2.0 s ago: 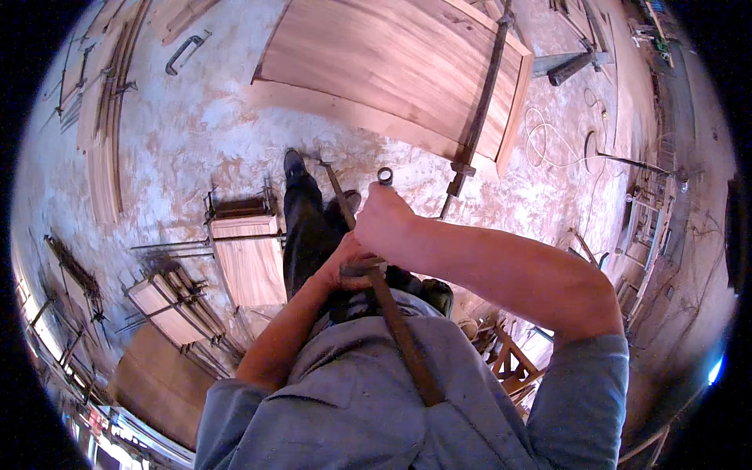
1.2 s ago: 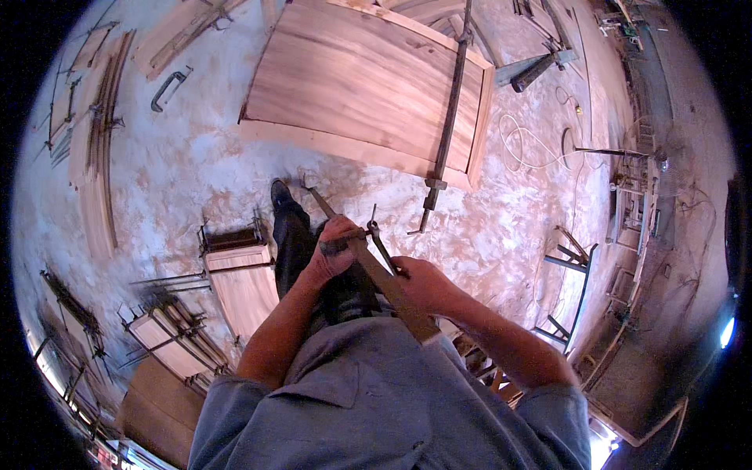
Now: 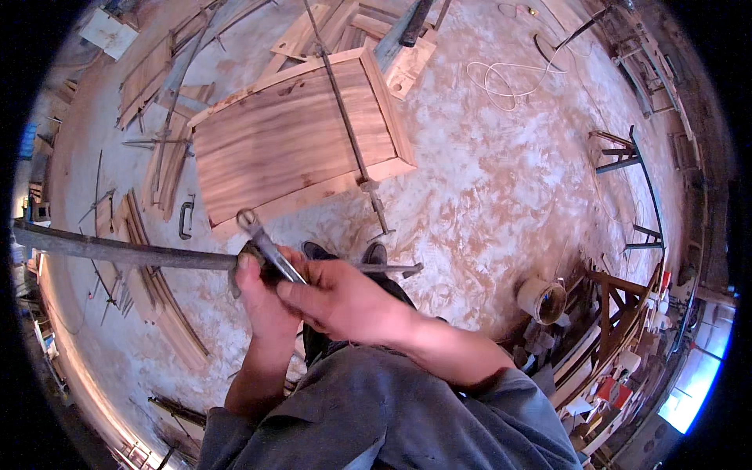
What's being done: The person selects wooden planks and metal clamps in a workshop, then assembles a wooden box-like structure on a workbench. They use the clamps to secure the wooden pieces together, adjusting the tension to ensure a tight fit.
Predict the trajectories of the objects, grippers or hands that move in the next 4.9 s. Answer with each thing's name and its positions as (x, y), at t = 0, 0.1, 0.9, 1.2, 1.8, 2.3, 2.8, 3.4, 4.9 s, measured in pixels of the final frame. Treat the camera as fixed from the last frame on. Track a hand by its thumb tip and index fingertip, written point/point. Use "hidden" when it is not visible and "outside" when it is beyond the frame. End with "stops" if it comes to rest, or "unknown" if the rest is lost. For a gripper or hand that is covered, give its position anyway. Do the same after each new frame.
long metal bar clamp: (223, 262) (223, 262) (265, 277) (282, 255) (307, 218) (295, 216) (256, 225) (267, 219) (256, 218)
double-ended ring wrench: (280, 261) (271, 255) (367, 276) (340, 256) (261, 247) (241, 232) (302, 212) (313, 204) (310, 203)
left hand: (242, 257)/(275, 257) (248, 257)/(281, 259) (186, 277)/(225, 256) (185, 306)/(159, 292) (202, 279)/(197, 259) (199, 265)/(194, 249) (208, 259)/(203, 246) (211, 258)/(205, 245) (203, 254)/(208, 236)
right hand: (284, 282)/(288, 300) (283, 280)/(286, 305) (365, 282)/(369, 271) (347, 248)/(345, 244) (274, 240)/(279, 237) (242, 239)/(248, 240) (302, 212)/(294, 203) (315, 203)/(311, 197) (315, 204)/(309, 196)

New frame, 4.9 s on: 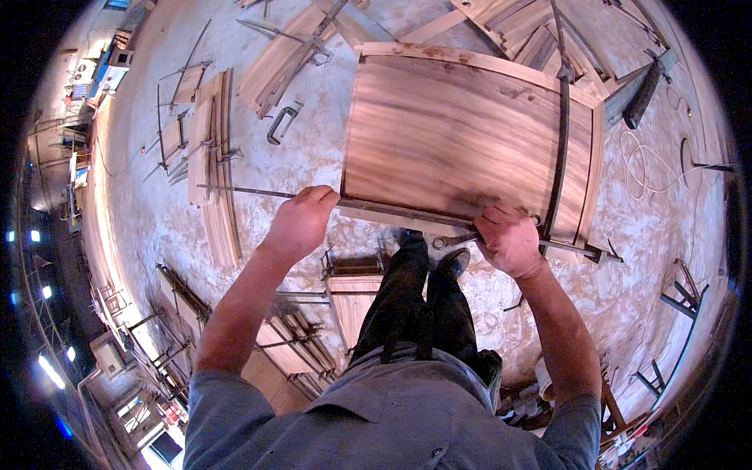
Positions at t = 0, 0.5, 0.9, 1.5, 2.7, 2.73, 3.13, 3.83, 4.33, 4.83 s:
long metal bar clamp: (411, 215) (410, 218) (409, 217) (404, 212) (378, 212) (377, 212) (382, 219) (387, 223) (385, 230) (378, 234)
double-ended ring wrench: (479, 235) (479, 238) (481, 237) (483, 234) (376, 170) (375, 169) (378, 188) (390, 261) (396, 258) (380, 241)
left hand: (318, 216)/(334, 198) (330, 205)/(307, 202) (333, 205)/(328, 201) (316, 214)/(303, 185) (334, 219)/(325, 208) (334, 219)/(325, 208) (337, 226)/(327, 215) (340, 234)/(330, 225) (339, 237)/(331, 229) (339, 237)/(329, 232)
right hand: (483, 240)/(482, 227) (481, 239)/(484, 229) (481, 241)/(486, 232) (485, 239)/(489, 229) (382, 184)/(375, 177) (381, 182)/(373, 175) (373, 199)/(385, 190) (373, 247)/(380, 263) (370, 248)/(377, 265) (364, 241)/(382, 260)

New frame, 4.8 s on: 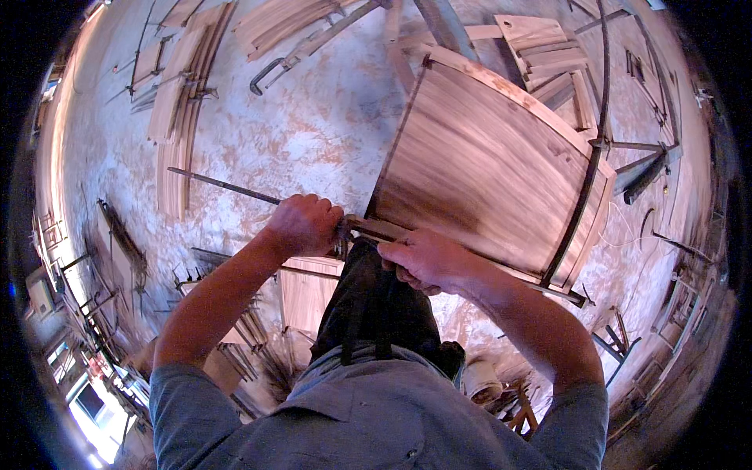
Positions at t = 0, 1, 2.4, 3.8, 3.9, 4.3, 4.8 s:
long metal bar clamp: (382, 236) (410, 247) (480, 269) (474, 273) (468, 270) (452, 264) (477, 273)
double-ended ring wrench: (397, 251) (377, 282) (490, 191) stops
left hand: (337, 229)/(328, 221) (330, 238)/(326, 225) (302, 230)/(311, 207) (314, 234)/(319, 209) (315, 236)/(321, 212) (319, 238)/(325, 214) (309, 228)/(318, 204)
right hand: (380, 248)/(394, 272) (368, 295)/(387, 305) (585, 278)/(578, 278) (562, 299)/(562, 291) (564, 299)/(565, 293) (566, 303)/(566, 292) (562, 306)/(564, 297)

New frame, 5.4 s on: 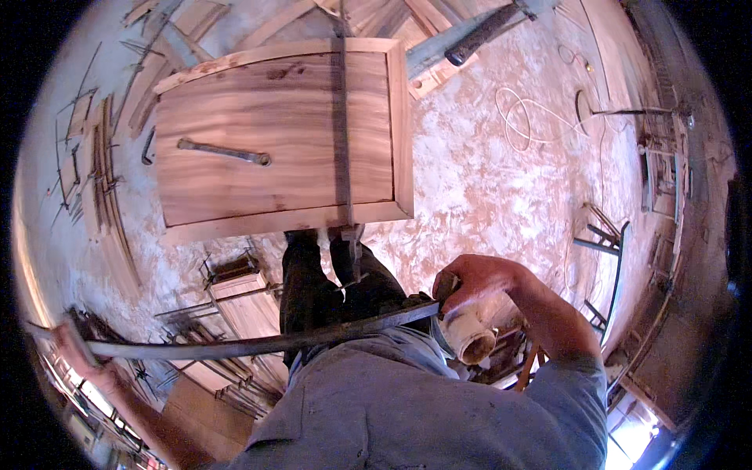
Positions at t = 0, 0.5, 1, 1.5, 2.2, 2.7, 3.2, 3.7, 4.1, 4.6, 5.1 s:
long metal bar clamp: (259, 345) (255, 326) (295, 277) (267, 231) (287, 230) (288, 226) (287, 222) (277, 225) (275, 226) (289, 220) (287, 222)
left hand: (92, 338)/(59, 328) (171, 312)/(184, 321) (249, 265)/(254, 276) (219, 237)/(225, 222) (205, 226)/(214, 209) (196, 224)/(205, 206) (193, 226)/(200, 207) stops
right hand: (442, 312)/(440, 303) (420, 328)/(422, 314) (422, 278)/(421, 264) (409, 225)/(405, 211) (414, 206)/(408, 193) (399, 210)/(394, 193) (407, 211)/(400, 191) (449, 161)/(446, 165) (463, 199)/(459, 208) (402, 214)/(391, 198) (411, 207)/(403, 195)

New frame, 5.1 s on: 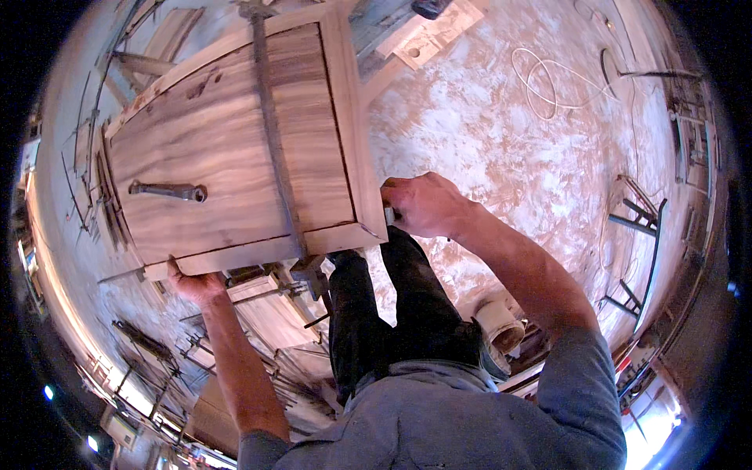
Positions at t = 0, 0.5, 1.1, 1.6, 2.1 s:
long metal bar clamp: (253, 248) (248, 251) (258, 246) (230, 257) (239, 250)
left hand: (171, 259)/(174, 238) (174, 259)/(178, 239) (173, 260)/(177, 238) (179, 257)/(185, 234) (186, 257)/(192, 237)
right hand: (398, 215)/(387, 200) (397, 224)/(385, 203) (361, 210)/(386, 213) (376, 224)/(387, 216) (384, 219)/(394, 205)

